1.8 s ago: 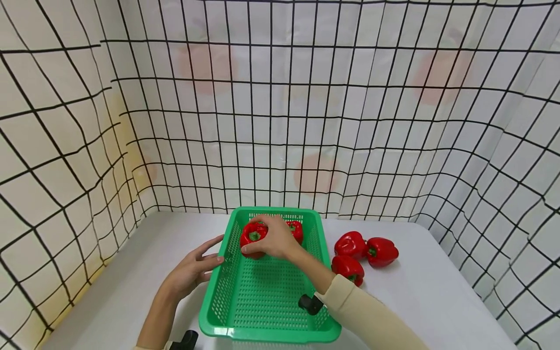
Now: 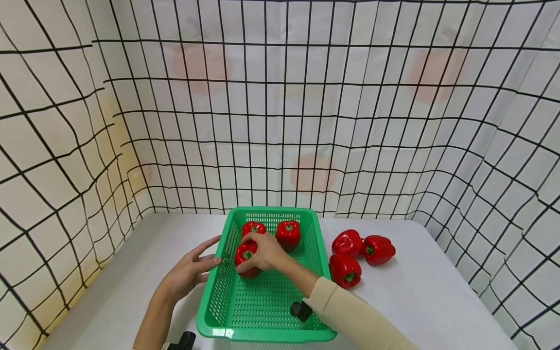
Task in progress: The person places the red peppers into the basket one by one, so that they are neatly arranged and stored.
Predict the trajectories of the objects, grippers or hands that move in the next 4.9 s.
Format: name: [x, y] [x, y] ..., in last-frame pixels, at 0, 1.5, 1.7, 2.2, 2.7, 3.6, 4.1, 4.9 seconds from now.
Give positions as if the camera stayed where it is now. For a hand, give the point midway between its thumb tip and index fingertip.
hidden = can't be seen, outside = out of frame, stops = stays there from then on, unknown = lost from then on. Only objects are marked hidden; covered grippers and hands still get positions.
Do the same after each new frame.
right hand: [244, 255] [246, 261] [246, 261] [246, 259] [256, 252] [328, 230] [358, 232] [374, 243]

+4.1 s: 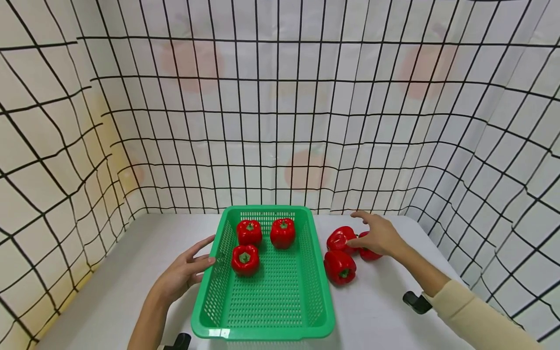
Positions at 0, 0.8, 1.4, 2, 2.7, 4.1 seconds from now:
red bell pepper: [370, 249] [370, 249] [369, 244] [369, 247] [373, 247] [353, 224]
right hand: [353, 229] [368, 239] [366, 243] [368, 246] [376, 247] [358, 222]

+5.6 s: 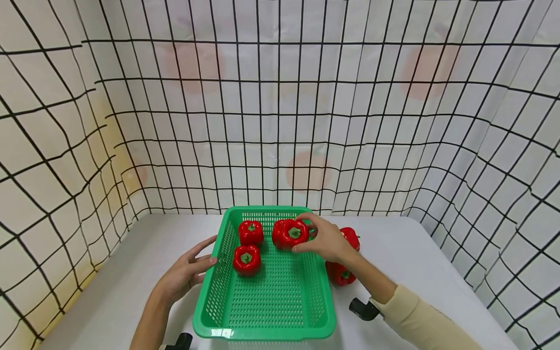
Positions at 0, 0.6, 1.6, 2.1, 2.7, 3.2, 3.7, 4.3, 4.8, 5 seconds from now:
red bell pepper: [294, 234] [286, 246] [285, 255] stops
right hand: [298, 233] [289, 244] [289, 251] [288, 254] [287, 254] [287, 255] [291, 252] [306, 242] [331, 244] [340, 252]

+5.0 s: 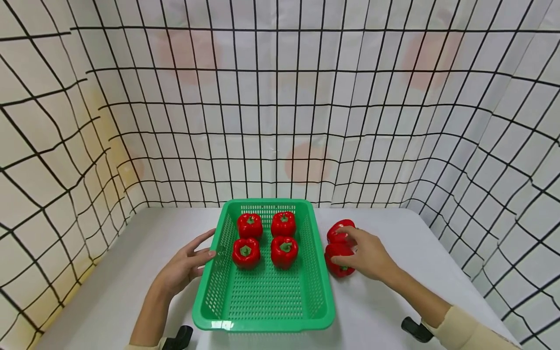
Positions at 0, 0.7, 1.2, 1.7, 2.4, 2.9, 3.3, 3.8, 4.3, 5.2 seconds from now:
red bell pepper: [339, 260] [339, 260] [342, 264] [341, 268] [341, 270] [340, 268] [343, 266] [348, 263] [348, 252] [331, 229]
right hand: [339, 245] [341, 264] [341, 268] [342, 268] [339, 272] [342, 270] [345, 266] [350, 263] [349, 252] [333, 225]

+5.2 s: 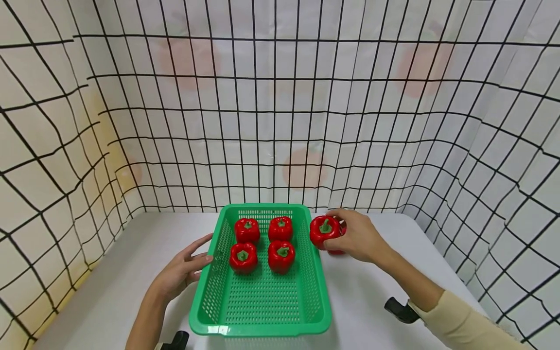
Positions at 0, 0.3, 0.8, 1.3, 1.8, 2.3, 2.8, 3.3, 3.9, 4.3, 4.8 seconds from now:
red bell pepper: [326, 232] [312, 230] [289, 232] [268, 240] [252, 250] [244, 263] [239, 274] [236, 282] [235, 287] stops
right hand: [329, 229] [316, 226] [294, 230] [272, 236] [255, 246] [243, 256] [238, 270] [235, 280] [234, 285] stops

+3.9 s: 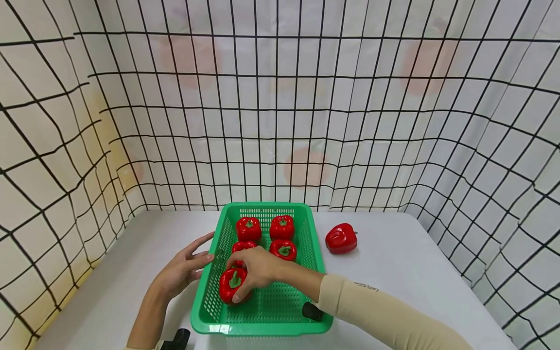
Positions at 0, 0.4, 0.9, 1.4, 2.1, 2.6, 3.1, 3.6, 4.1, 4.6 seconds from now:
right hand: [234, 283] [236, 284] [238, 284] [240, 285] [247, 265] [276, 242] [311, 226] [341, 216] [354, 220] [354, 228]

